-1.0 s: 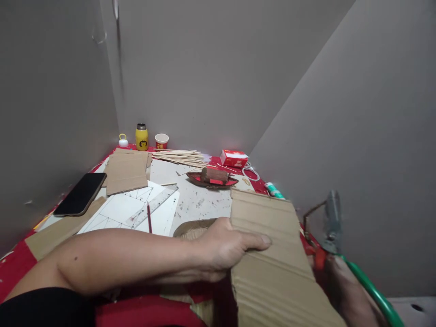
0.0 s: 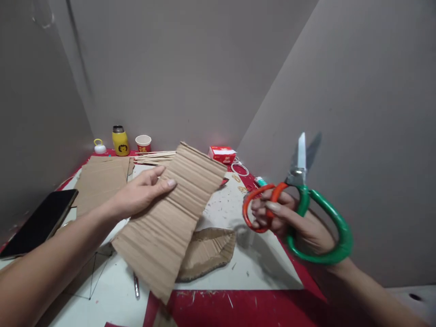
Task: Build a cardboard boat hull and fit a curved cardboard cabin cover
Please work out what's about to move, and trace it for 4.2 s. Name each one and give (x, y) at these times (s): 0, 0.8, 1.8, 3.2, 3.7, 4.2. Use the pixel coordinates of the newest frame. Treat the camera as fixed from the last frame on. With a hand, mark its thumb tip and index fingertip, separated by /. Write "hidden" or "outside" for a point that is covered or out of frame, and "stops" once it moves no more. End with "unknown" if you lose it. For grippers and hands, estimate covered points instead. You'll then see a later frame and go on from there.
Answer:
corrugated cardboard piece with printed back: (172, 218) (197, 189) (179, 183) (174, 206) (178, 203) (180, 207)
scissors with green and orange handles: (298, 191) (319, 180) (310, 203) hidden (250, 254) hidden
left hand: (180, 182)/(188, 172) (210, 218)/(218, 217) (181, 184)/(178, 176) (166, 163)/(158, 140) (170, 170)/(156, 143) (174, 174)/(157, 147)
right hand: (267, 202)/(262, 198) (255, 188)/(264, 186) (283, 210)/(275, 224) unknown

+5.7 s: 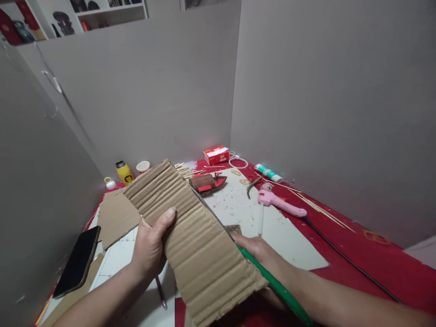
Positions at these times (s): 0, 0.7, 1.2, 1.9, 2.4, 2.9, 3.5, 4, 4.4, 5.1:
corrugated cardboard piece with printed back: (194, 241) (205, 252) (212, 260) (210, 262) (151, 202) (163, 190) (165, 198) (168, 199) (164, 199) (171, 192)
scissors with green and orange handles: (245, 254) (250, 257) (255, 263) (243, 245) (268, 193) (259, 206) (237, 217) stops
left hand: (173, 209)/(164, 191) (183, 217)/(175, 198) (186, 217)/(176, 197) (191, 221)/(189, 209) (140, 182)/(143, 178) (152, 193)/(153, 190) (155, 196)/(155, 196) (157, 199)/(157, 198) (153, 198)/(154, 197) (167, 198)/(169, 198)
right hand: (225, 277)/(222, 266) (224, 273)/(227, 267) (225, 266)/(222, 254) (231, 254)/(235, 254) (262, 199)/(277, 203) (267, 216)/(277, 210) (219, 252)/(224, 262) (210, 255)/(216, 266) (248, 188)/(255, 184) (207, 201)/(203, 189)

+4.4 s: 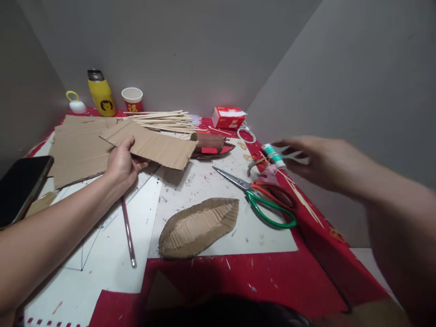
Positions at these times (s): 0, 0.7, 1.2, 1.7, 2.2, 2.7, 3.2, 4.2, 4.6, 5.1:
corrugated cardboard piece with printed back: (151, 145) (170, 135) (212, 205) (229, 216) (222, 197) (217, 200) (209, 211) (206, 217) (212, 215) (226, 224)
unpainted cardboard boat hull: (198, 227) (198, 227) (198, 227) (198, 227) (198, 227) (198, 227) (192, 246) (188, 249) (192, 255) (199, 235)
left hand: (136, 140)/(137, 139) (164, 142)/(163, 145) (188, 198)/(220, 194) (183, 185)/(201, 171) (182, 183)/(205, 167) (194, 194)/(216, 176) (189, 214)/(221, 196) (197, 221)/(216, 207) (202, 216)/(221, 197) (198, 198)/(229, 171)
right hand: (282, 160)/(280, 158) (223, 162)/(213, 147) (262, 144)/(225, 166) (269, 208)/(234, 190) (258, 208)/(248, 198) (245, 214)/(233, 206) (239, 226)/(230, 222) (238, 234)/(231, 230) (248, 229)/(244, 225) (268, 224)/(242, 216)

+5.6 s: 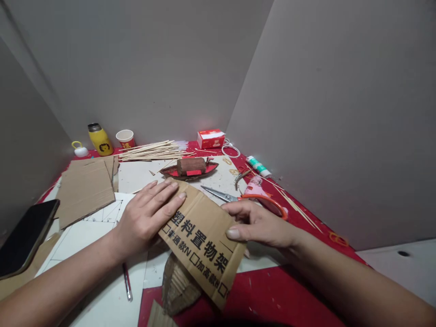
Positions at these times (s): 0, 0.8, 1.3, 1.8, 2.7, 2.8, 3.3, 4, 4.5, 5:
corrugated cardboard piece with printed back: (201, 234) (187, 208) (131, 206) (133, 207) (137, 200) (139, 200) (155, 202) stops
scissors with green and orange handles: (238, 201) (238, 201) (238, 201) (238, 202) (272, 182) (278, 179) (274, 180) (274, 182) (305, 178) (292, 186)
brown and red model boat: (190, 169) (190, 169) (190, 169) (190, 169) (190, 169) (190, 169) (190, 169) (195, 158) (205, 203) (199, 213)
left hand: (170, 217)/(184, 196) (161, 207)/(177, 186) (142, 172)/(145, 170) (147, 177)/(148, 175) (146, 175)/(140, 174) (146, 176)/(138, 173) (145, 174)/(131, 154) (188, 173)/(181, 144) (176, 227)/(186, 188) (170, 234)/(181, 192)
right hand: (228, 235)/(205, 224) (238, 194)/(231, 202) (271, 193)/(279, 213) (255, 213)/(252, 206) unknown

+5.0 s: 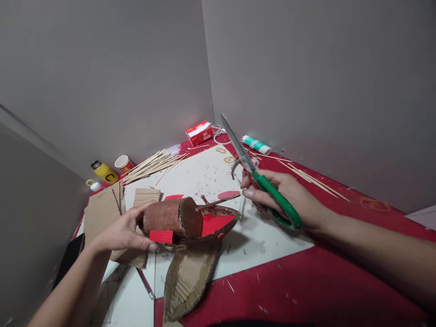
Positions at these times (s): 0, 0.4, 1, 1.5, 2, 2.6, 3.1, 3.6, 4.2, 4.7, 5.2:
corrugated cardboard piece with printed back: (136, 227) (136, 227) (136, 227) (136, 227) (136, 227) (136, 227) (136, 227) (136, 227) (136, 227) (136, 227) (126, 227)
brown and red model boat: (183, 223) (184, 223) (183, 222) (182, 218) (174, 207) (169, 208) (166, 210) (168, 206) (182, 188) (184, 182) (184, 182)
left hand: (156, 250)/(167, 206) (158, 250)/(168, 205) (161, 248)/(166, 204) (162, 244)/(168, 203) (162, 234)/(168, 203) (162, 235)/(169, 205) (161, 239)/(168, 207) (165, 233)/(166, 205) (186, 203)/(177, 189) (142, 196)/(134, 187) (134, 199)/(134, 198)
right hand: (238, 195)/(244, 190) (238, 196)/(245, 192) (235, 192)/(241, 183) (236, 194)/(243, 180) (235, 191)/(246, 184) (237, 192)/(249, 185) (238, 191)/(250, 185) (236, 193)/(248, 186) (235, 194)/(248, 189) (234, 198)/(245, 189) (232, 199)/(245, 187)

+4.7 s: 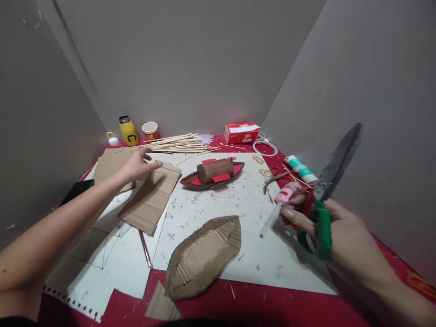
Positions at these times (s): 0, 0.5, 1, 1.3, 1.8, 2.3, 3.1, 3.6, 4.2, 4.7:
corrugated cardboard piece with printed back: (151, 195) (156, 188) (222, 183) (221, 197) (263, 214) (246, 150) (249, 157) (347, 186) (345, 184) hidden
scissors with green and orange handles: (317, 202) (322, 202) (322, 199) (315, 206) (346, 202) (346, 191) (324, 192) (389, 196) outside (380, 234)
left hand: (167, 166)/(158, 154) (159, 164)/(155, 164) (178, 202)/(211, 194) (223, 245)/(240, 233) (219, 206)/(240, 194) (187, 141)/(207, 134) (197, 148)/(212, 144) (232, 176)/(269, 174) (221, 159)/(220, 132) (233, 217)/(236, 198)
right hand: (278, 209)/(289, 204) (279, 209)/(293, 202) (286, 202)/(294, 203) (288, 215)/(280, 213) (305, 224)/(301, 214) (305, 198)/(302, 196) (293, 200)/(294, 200) (345, 208)/(319, 198) (355, 245)/(359, 233) (362, 256)/(312, 231)

